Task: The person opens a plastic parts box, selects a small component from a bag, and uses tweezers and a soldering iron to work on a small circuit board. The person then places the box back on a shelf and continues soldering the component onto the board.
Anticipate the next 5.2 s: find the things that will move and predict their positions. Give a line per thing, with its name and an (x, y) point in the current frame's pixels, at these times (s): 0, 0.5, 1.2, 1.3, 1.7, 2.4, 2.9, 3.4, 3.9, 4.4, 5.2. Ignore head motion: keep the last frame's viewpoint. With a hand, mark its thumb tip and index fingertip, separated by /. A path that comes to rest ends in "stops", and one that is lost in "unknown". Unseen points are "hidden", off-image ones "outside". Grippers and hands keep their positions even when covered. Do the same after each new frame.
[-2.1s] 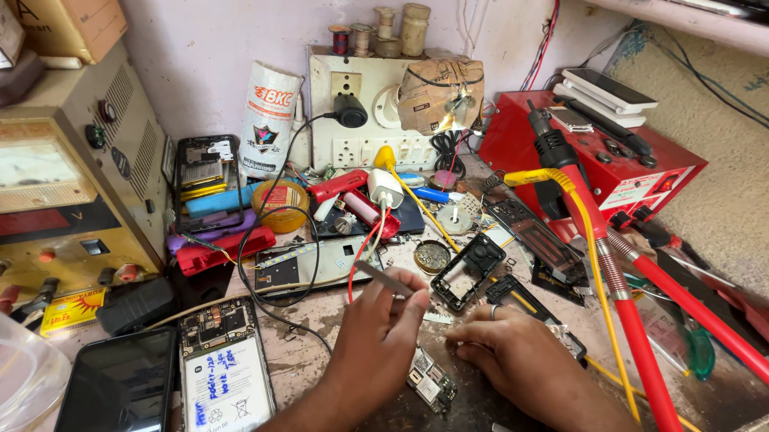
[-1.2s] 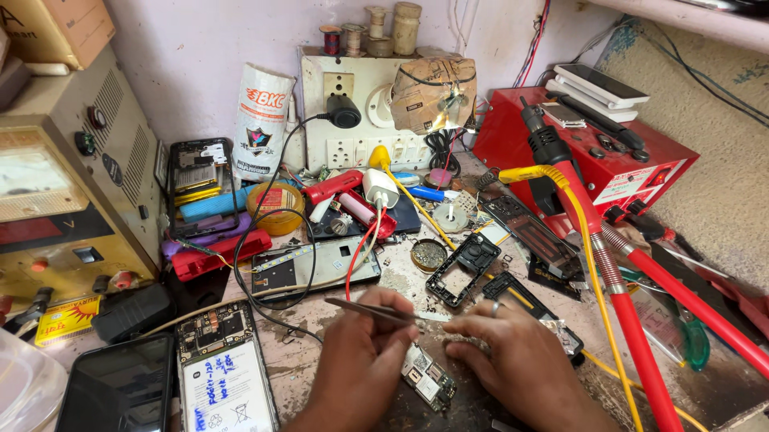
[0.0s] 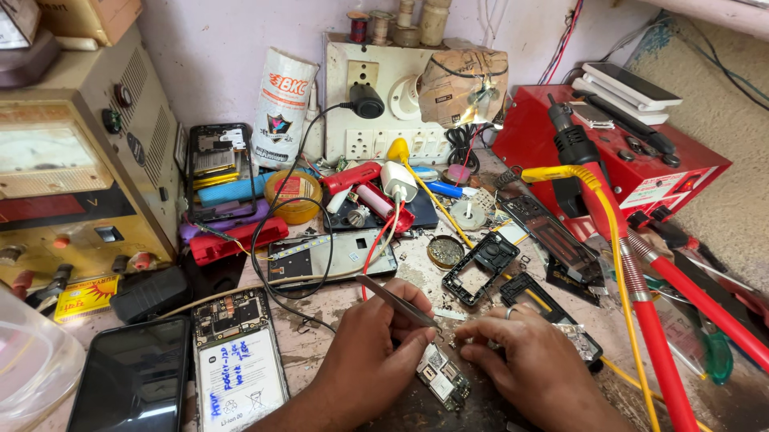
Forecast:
yellow soldering iron: (541, 174) (541, 174) (541, 174) (541, 174) (541, 174) (541, 174) (544, 168) (549, 222) (524, 228) (566, 256) (566, 277)
right hand: (461, 352)/(455, 329) (454, 346)/(459, 328) (453, 346)/(453, 330) (458, 345)/(453, 327) (533, 271)/(542, 238) (554, 208)/(617, 177) (541, 173)/(555, 163) (564, 205)/(562, 204) (526, 221)/(530, 219) (581, 244)/(580, 243) (592, 266)/(585, 268)

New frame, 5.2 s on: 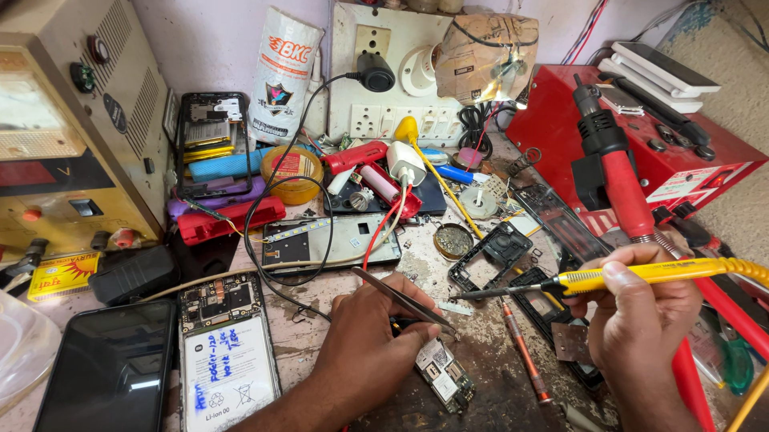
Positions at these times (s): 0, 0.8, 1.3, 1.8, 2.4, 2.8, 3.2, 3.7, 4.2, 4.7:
yellow soldering iron: (591, 280) (587, 279) (600, 279) (691, 303) (576, 291) (561, 292) (555, 291) (546, 287) stops
right hand: (618, 267)/(609, 269) (614, 265)/(605, 270) (635, 260)/(625, 268) (732, 301)/(701, 303) (603, 282)/(586, 279) (588, 283)/(576, 279) (580, 283)/(571, 279) (570, 279)/(559, 276) stops

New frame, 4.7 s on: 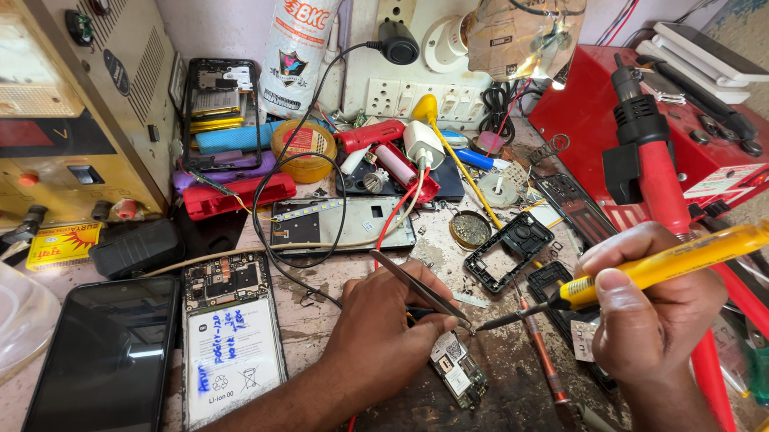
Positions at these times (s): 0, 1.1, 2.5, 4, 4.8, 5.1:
yellow soldering iron: (598, 287) (598, 288) (600, 286) (599, 287) (612, 281) (602, 206)
right hand: (615, 275)/(600, 274) (614, 278)/(598, 276) (615, 273)/(599, 270) (616, 275)/(600, 272) (632, 265)/(613, 265) (615, 196)/(606, 198)

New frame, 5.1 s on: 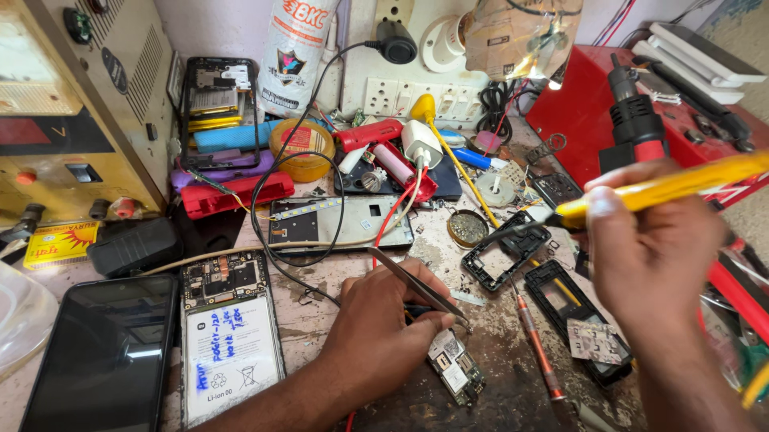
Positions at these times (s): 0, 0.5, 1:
yellow soldering iron: (598, 205) (555, 202) (616, 274)
right hand: (610, 195)/(602, 197) (566, 191)/(562, 190) (632, 261)/(612, 264)

